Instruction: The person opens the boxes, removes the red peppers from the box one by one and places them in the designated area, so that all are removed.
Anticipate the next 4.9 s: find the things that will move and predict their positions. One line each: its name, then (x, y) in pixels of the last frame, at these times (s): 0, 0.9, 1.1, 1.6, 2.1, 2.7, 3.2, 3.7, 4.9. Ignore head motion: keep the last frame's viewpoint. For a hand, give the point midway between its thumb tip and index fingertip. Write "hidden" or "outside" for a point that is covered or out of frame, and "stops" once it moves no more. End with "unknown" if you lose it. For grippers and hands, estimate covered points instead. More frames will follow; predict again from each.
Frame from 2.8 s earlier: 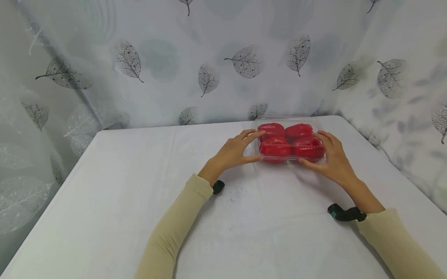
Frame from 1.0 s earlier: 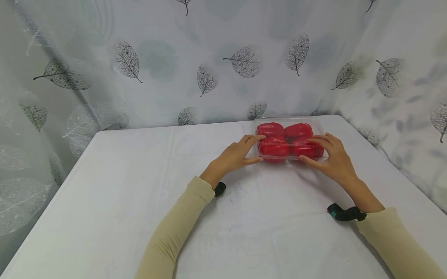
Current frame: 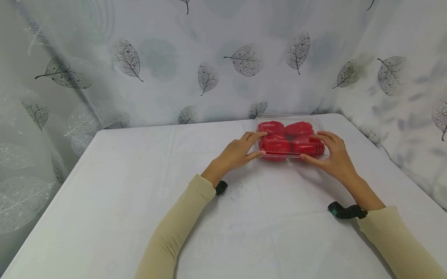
right hand: (310, 148) (310, 146) (311, 146) (315, 142) (316, 143) (318, 142) (320, 141) stops

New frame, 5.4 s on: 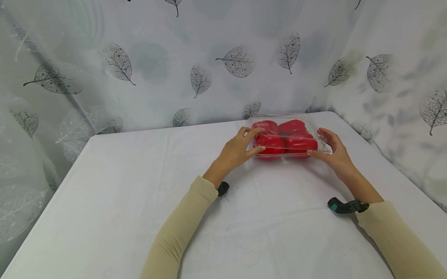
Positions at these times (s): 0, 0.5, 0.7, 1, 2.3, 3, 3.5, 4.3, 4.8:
left hand: (265, 139) (265, 138) (265, 138) (265, 138) (263, 137) (258, 130) (256, 130) (257, 132) (258, 135)

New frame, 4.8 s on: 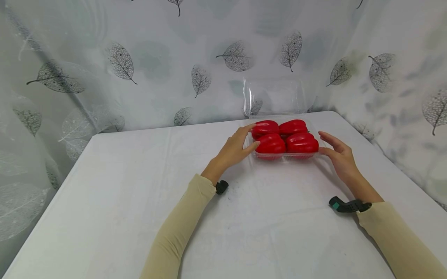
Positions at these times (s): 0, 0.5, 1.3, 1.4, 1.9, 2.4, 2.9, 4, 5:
left hand: (259, 134) (261, 138) (267, 141) (268, 140) (271, 140) stops

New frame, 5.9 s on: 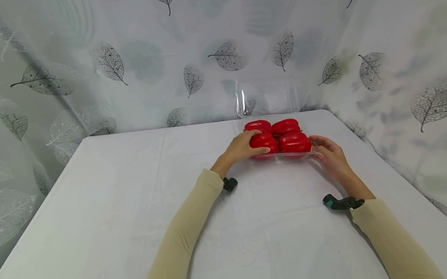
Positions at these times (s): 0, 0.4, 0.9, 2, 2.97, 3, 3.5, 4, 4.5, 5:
red bell pepper: (263, 145) (264, 143) (264, 143) (264, 143) (263, 142) (263, 142) (262, 141) (261, 140) (260, 137) (259, 134)
left hand: (266, 141) (267, 138) (266, 138) (266, 139) (265, 138) (265, 137) (264, 136) (263, 134) (262, 132) (261, 129)

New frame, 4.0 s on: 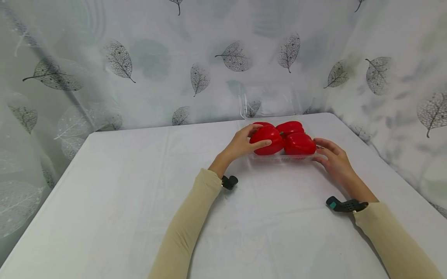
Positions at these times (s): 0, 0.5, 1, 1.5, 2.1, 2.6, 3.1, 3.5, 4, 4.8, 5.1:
red bell pepper: (266, 140) (265, 138) (264, 135) (263, 132) (262, 132) (259, 132) (253, 132) (249, 132) (244, 130) (236, 128) (233, 128)
left hand: (268, 135) (267, 132) (266, 129) (265, 127) (263, 127) (259, 127) (253, 127) (250, 127) (244, 125) (236, 123) (233, 123)

